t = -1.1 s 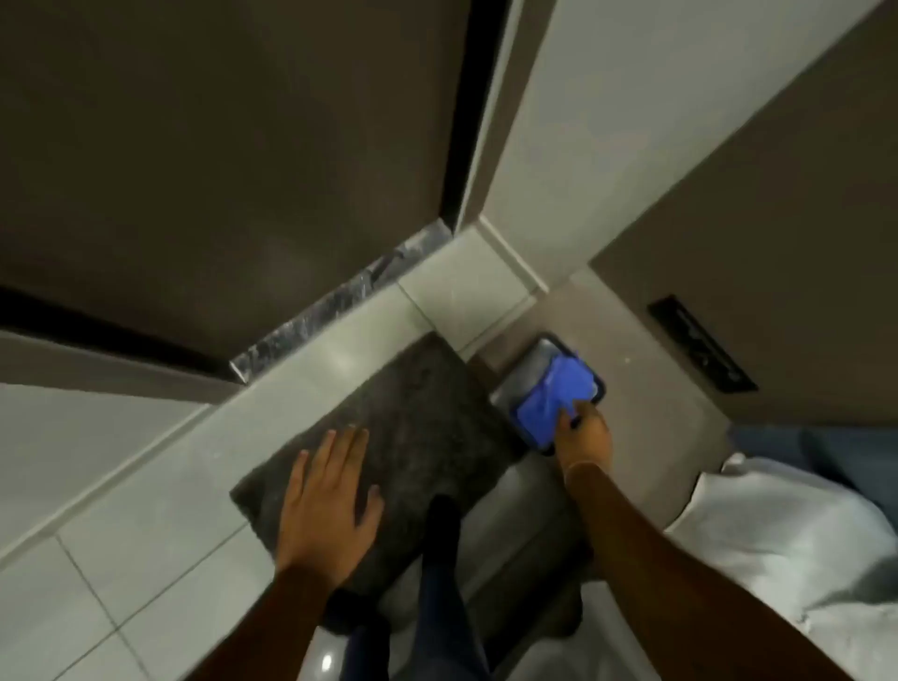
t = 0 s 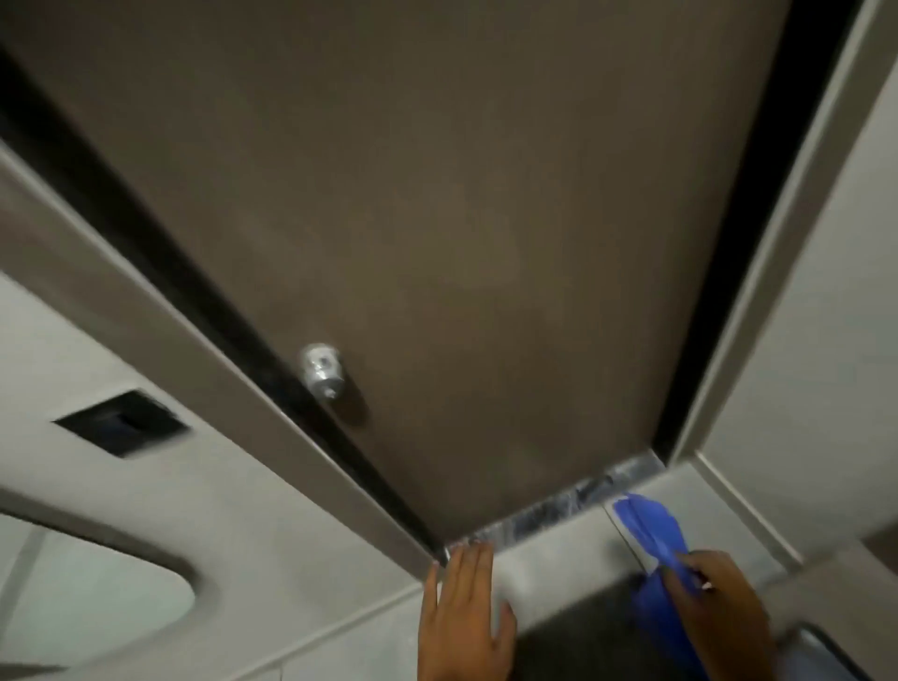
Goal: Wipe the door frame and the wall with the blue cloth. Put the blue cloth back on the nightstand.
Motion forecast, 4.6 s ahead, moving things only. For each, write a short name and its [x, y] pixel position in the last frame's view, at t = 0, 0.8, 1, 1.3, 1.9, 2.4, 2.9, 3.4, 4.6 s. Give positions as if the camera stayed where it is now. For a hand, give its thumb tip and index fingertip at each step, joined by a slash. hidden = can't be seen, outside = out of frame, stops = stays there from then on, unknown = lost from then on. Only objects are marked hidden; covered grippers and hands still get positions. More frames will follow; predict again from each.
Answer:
blue cloth: [662, 569] outside outside [217, 377] outside hidden [13, 205] [125, 332] outside
left hand: [508, 619]/[488, 550] outside outside outside outside outside outside outside outside
right hand: [663, 571]/[668, 566] outside outside [241, 417]/[169, 378] outside unknown

